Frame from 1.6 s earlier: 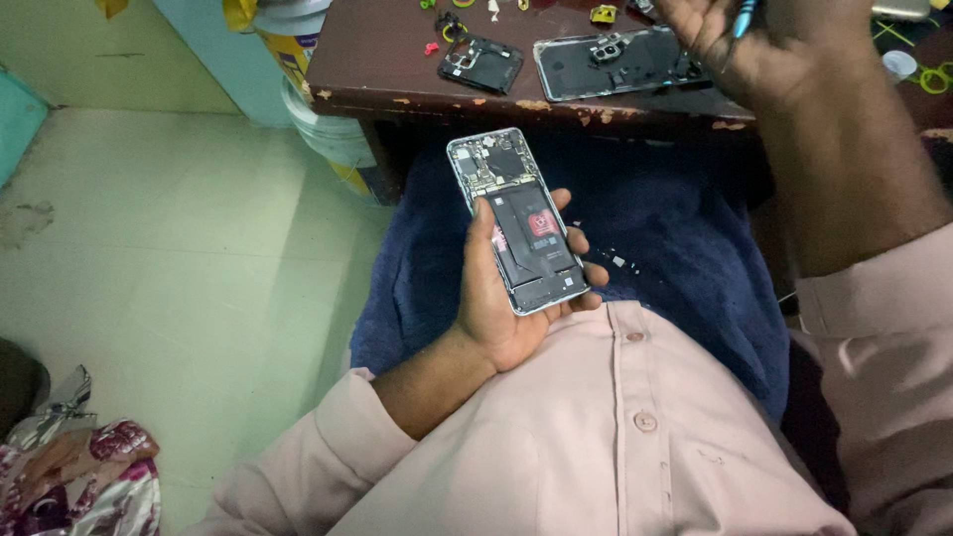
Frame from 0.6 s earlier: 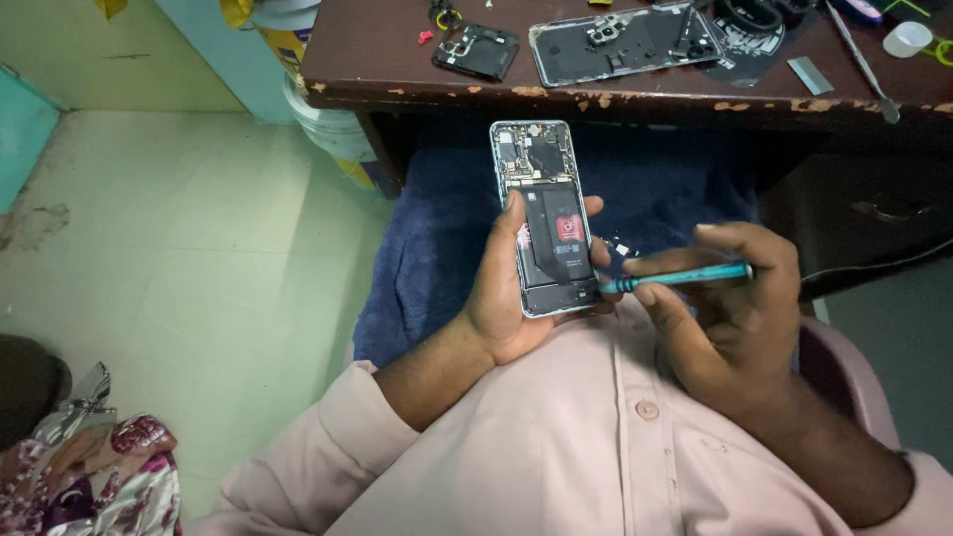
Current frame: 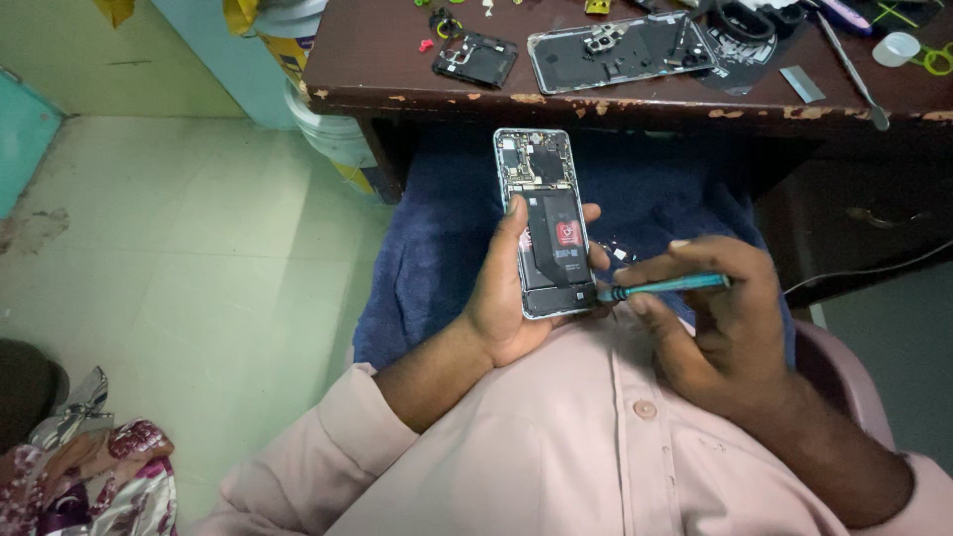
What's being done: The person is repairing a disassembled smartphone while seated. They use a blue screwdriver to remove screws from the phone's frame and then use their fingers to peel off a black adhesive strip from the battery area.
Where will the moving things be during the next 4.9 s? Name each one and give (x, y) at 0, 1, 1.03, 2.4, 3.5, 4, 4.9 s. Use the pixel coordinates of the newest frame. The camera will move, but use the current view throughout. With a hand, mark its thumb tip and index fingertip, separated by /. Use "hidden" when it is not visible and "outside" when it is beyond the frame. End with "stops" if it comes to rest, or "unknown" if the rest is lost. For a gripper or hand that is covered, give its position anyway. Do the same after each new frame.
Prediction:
blue precision screwdriver: (664, 286) (658, 292) (655, 294) (654, 286) (643, 309) (653, 308) (710, 307)
left hand: (507, 198)/(594, 212) (513, 199)/(597, 216) (512, 200)/(595, 217) (554, 229)/(592, 218) stops
right hand: (637, 304)/(677, 247) (621, 306)/(673, 259) (623, 309)/(670, 265) (637, 318)/(675, 255) (659, 320)/(648, 279) (655, 338)/(649, 279) (703, 304)/(672, 275)

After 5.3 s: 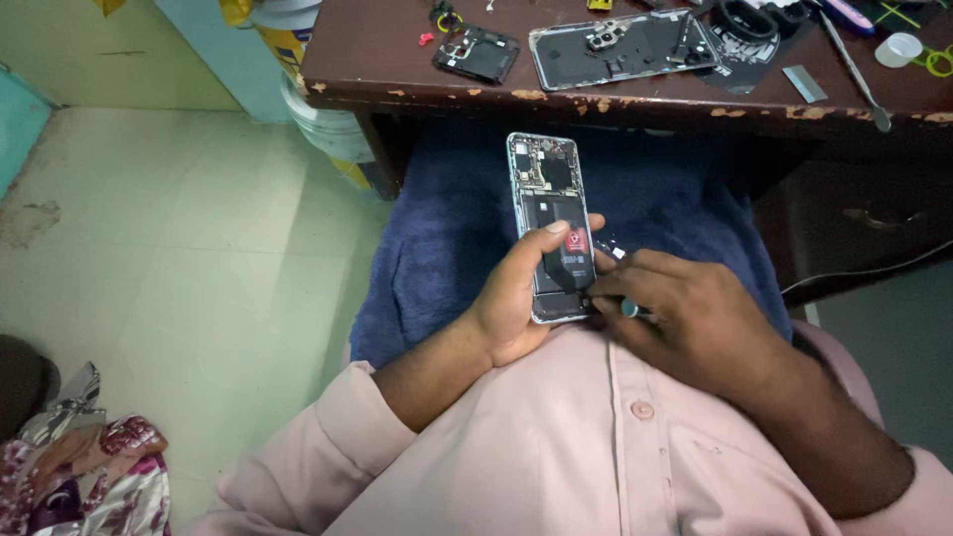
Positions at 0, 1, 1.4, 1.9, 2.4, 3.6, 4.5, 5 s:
blue precision screwdriver: (636, 310) (610, 318) (607, 331) (601, 328) (600, 324) (600, 324) (601, 304) (610, 305)
left hand: (556, 226)/(601, 221) (559, 219)/(596, 228) (546, 214)/(598, 236) (540, 213)/(598, 238) (540, 214)/(591, 240) (548, 216)/(594, 240) (548, 218)/(594, 248) (553, 221)/(599, 252)
right hand: (599, 321)/(600, 292) (588, 317)/(593, 301) (584, 323)/(593, 304) (585, 326)/(587, 296) (587, 326)/(587, 303) (587, 331)/(586, 310) (592, 328)/(596, 322) (595, 333)/(599, 324)

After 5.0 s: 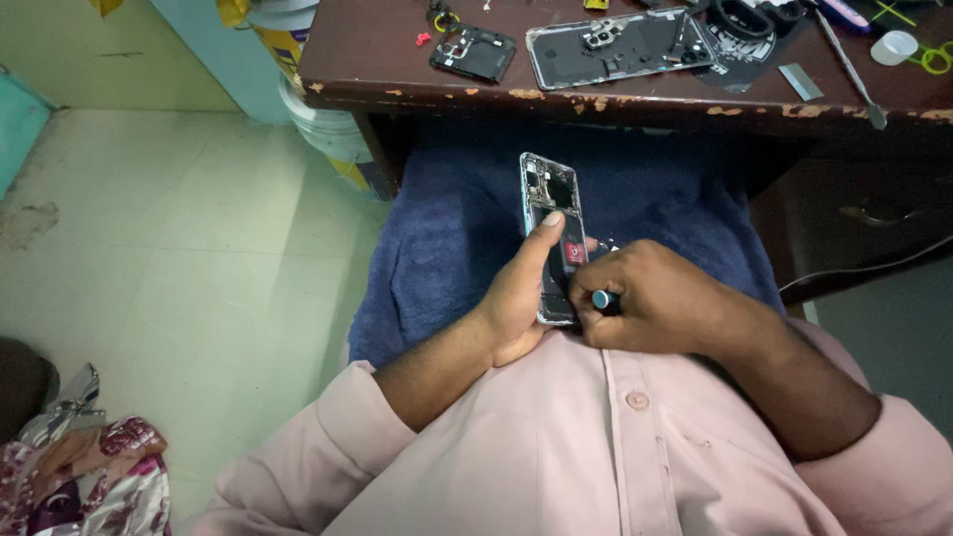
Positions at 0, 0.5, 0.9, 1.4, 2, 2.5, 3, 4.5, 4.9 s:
opened smartphone with exposed battery: (557, 238) (549, 234) (548, 233) (550, 239) (550, 237) (550, 238) (547, 239) (550, 230) (555, 218)
blue precision screwdriver: (606, 301) (595, 305) (595, 305) (606, 298) (636, 261) (680, 124) (610, 45) (675, 271) (626, 280)
left hand: (549, 217)/(595, 248) (544, 213)/(588, 240) (541, 214)/(585, 237) (552, 219)/(587, 246) (543, 213)/(593, 242) (539, 211)/(588, 244) (532, 212)/(585, 242) (508, 203)/(593, 229) (487, 205)/(586, 212)
right hand: (592, 328)/(596, 319) (587, 316)/(582, 305) (583, 321)/(586, 306) (590, 320)/(591, 306) (604, 275)/(620, 272) (621, 129)/(624, 126) (596, 62)/(599, 37) (680, 244)/(671, 264) (623, 290)/(629, 276)

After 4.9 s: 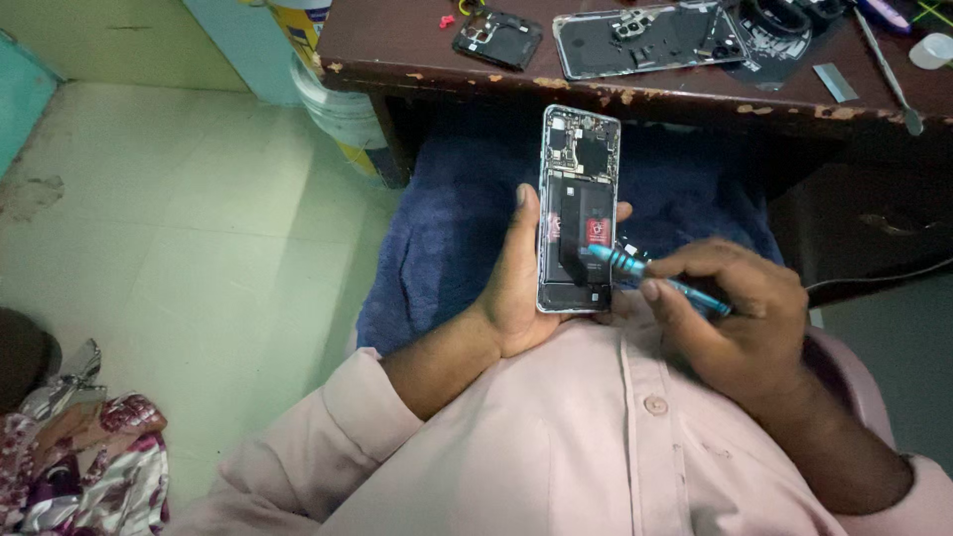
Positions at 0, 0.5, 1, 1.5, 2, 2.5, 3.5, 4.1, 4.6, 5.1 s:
opened smartphone with exposed battery: (578, 210) (567, 203) (557, 202) (569, 204) (594, 216) (590, 225) (592, 227) (582, 231) stops
blue precision screwdriver: (652, 277) (652, 311) (655, 312) (665, 298) (708, 295) (694, 299) (688, 302) (686, 297) (690, 295) (682, 294)
left hand: (508, 193)/(608, 205) (502, 180)/(613, 197) (494, 182)/(601, 194) (514, 189)/(609, 203) (537, 195)/(635, 216) (537, 206)/(632, 228) (546, 204)/(631, 231) (596, 258)/(627, 233) stops
right hand: (648, 287)/(655, 273) (652, 319)/(665, 320) (658, 326)/(664, 316) (651, 299)/(670, 269) (649, 314)/(755, 260) (631, 309)/(728, 263) (626, 313)/(721, 260) (641, 317)/(721, 275) (631, 312)/(719, 256) (635, 319)/(715, 258)

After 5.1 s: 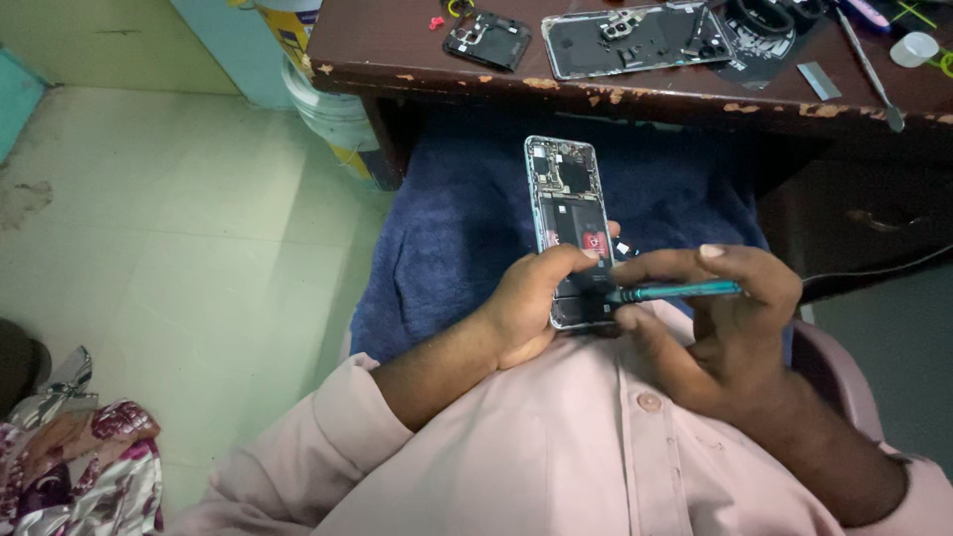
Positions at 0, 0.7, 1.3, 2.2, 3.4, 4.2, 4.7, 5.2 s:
blue precision screwdriver: (672, 292) (672, 292) (674, 297) (677, 297) (625, 324) (598, 314) (604, 309) (648, 298)
left hand: (583, 252)/(615, 229) (586, 254)/(621, 229) (588, 254)/(621, 230) (587, 256)/(620, 227) (593, 243)/(624, 232) (582, 227)/(621, 238) stops
right hand: (627, 318)/(702, 256) (628, 317)/(709, 255) (623, 334)/(706, 269) (638, 321)/(700, 264) (608, 333)/(598, 293) (601, 325)/(597, 304) (600, 328)/(602, 303) (630, 305)/(641, 291)

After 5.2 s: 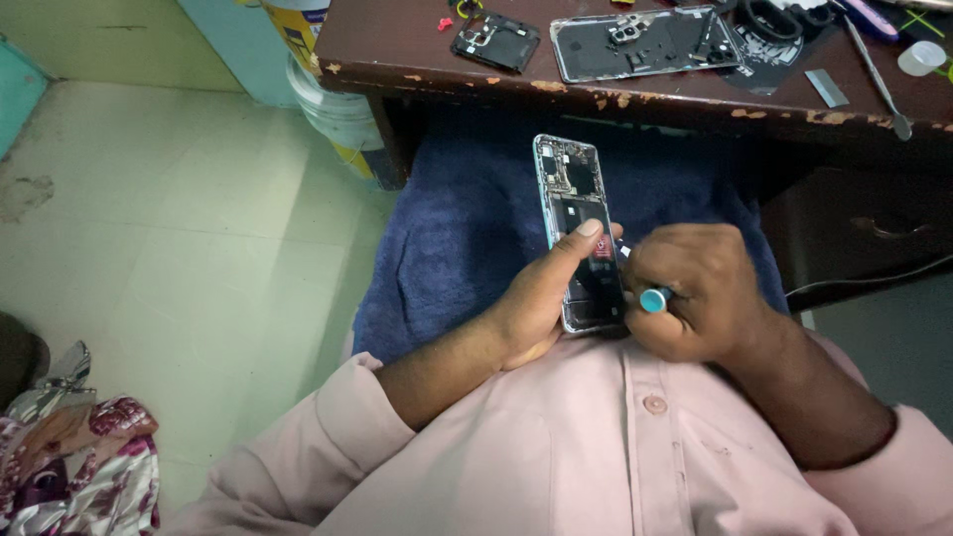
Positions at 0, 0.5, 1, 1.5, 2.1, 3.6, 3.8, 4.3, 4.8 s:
blue precision screwdriver: (655, 299) (718, 31) (656, 2) (668, 1) (707, 48) (670, 321) (671, 321) (670, 320) (670, 311)
left hand: (584, 226)/(624, 235) (582, 223)/(617, 232) (585, 223)/(618, 233) (582, 223)/(616, 233) (579, 220)/(617, 238) (551, 206)/(626, 232) (554, 209)/(627, 233) (574, 218)/(627, 235) (577, 221)/(630, 239)
right hand: (636, 306)/(648, 292) (688, 40)/(705, 36) (644, 12)/outside (640, 11)/outside outside/(706, 38) (662, 333)/(684, 296) (661, 335)/(685, 301) (665, 324)/(673, 271) (621, 324)/(701, 279)

